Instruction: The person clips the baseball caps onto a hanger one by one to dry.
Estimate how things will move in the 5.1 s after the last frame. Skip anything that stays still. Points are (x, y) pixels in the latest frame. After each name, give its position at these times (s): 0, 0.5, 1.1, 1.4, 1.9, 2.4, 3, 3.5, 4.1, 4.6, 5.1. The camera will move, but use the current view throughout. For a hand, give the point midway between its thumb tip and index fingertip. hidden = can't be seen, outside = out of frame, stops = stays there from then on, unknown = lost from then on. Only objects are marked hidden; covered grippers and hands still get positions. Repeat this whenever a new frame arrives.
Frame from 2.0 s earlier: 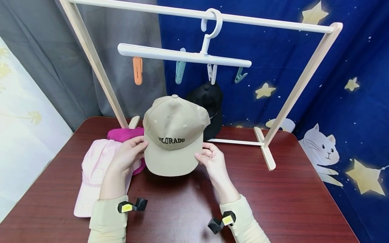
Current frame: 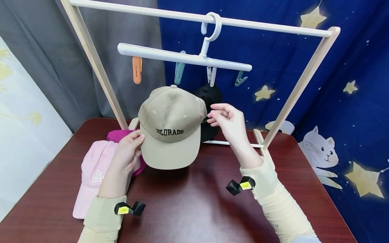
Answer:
white hanger with colored clips: (193, 59) (193, 59) (193, 59) (193, 59) (193, 59) (193, 59) (193, 60) (195, 61) (200, 62) stops
right hand: (208, 109) (199, 84) (191, 75) (183, 70) (180, 67) (176, 67) (178, 67) (177, 69) (180, 71) stops

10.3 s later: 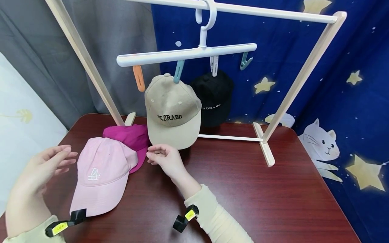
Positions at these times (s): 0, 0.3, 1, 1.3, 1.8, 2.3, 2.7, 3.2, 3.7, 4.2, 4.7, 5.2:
light pink LA baseball cap: (102, 173) (102, 173) (102, 173) (102, 173) (102, 173) (102, 173) (93, 175) (92, 176) stops
left hand: (66, 150) (65, 153) (67, 157) (65, 159) (66, 160) (69, 162) (72, 162) stops
right hand: (143, 153) (140, 156) (136, 161) (134, 165) (129, 172) (126, 176) (126, 176) (125, 176) (125, 176) (125, 175) stops

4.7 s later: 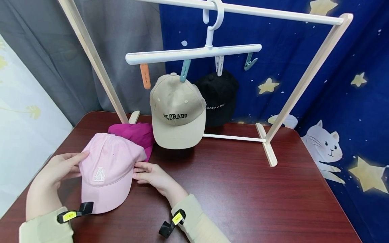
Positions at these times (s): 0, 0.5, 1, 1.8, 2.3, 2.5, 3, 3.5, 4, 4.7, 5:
light pink LA baseball cap: (109, 170) (109, 168) (113, 165) (117, 160) (118, 157) (118, 156) (120, 153) (126, 149) (131, 147) (138, 143) (143, 140)
right hand: (129, 171) (129, 169) (130, 167) (133, 162) (134, 159) (135, 157) (138, 154) (142, 148) (148, 146) (157, 141) (162, 139)

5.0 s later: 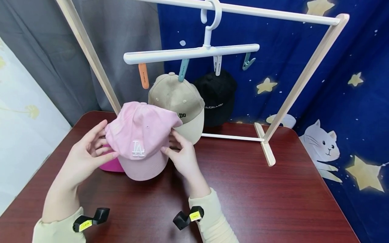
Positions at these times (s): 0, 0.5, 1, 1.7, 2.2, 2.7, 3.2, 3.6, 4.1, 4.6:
light pink LA baseball cap: (142, 140) (147, 137) (150, 136) (156, 137) (164, 139) (173, 139) (181, 139) (189, 137) (197, 132) (207, 129)
left hand: (107, 138) (111, 135) (117, 136) (127, 142) (136, 143) (145, 142) (154, 145) (160, 143) (169, 137) (176, 134)
right hand: (161, 138) (167, 136) (170, 134) (176, 134) (184, 137) (193, 137) (202, 137) (208, 136) (216, 133) (225, 130)

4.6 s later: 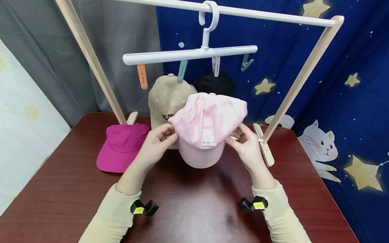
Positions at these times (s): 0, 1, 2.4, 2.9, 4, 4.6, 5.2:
light pink LA baseball cap: (205, 129) (217, 128) (222, 118) (222, 114) (223, 118) stops
left hand: (175, 134) (191, 133) (195, 125) (197, 123) (199, 125) stops
right hand: (223, 130) (234, 129) (240, 119) (246, 106) (256, 73) (250, 66) (249, 66)

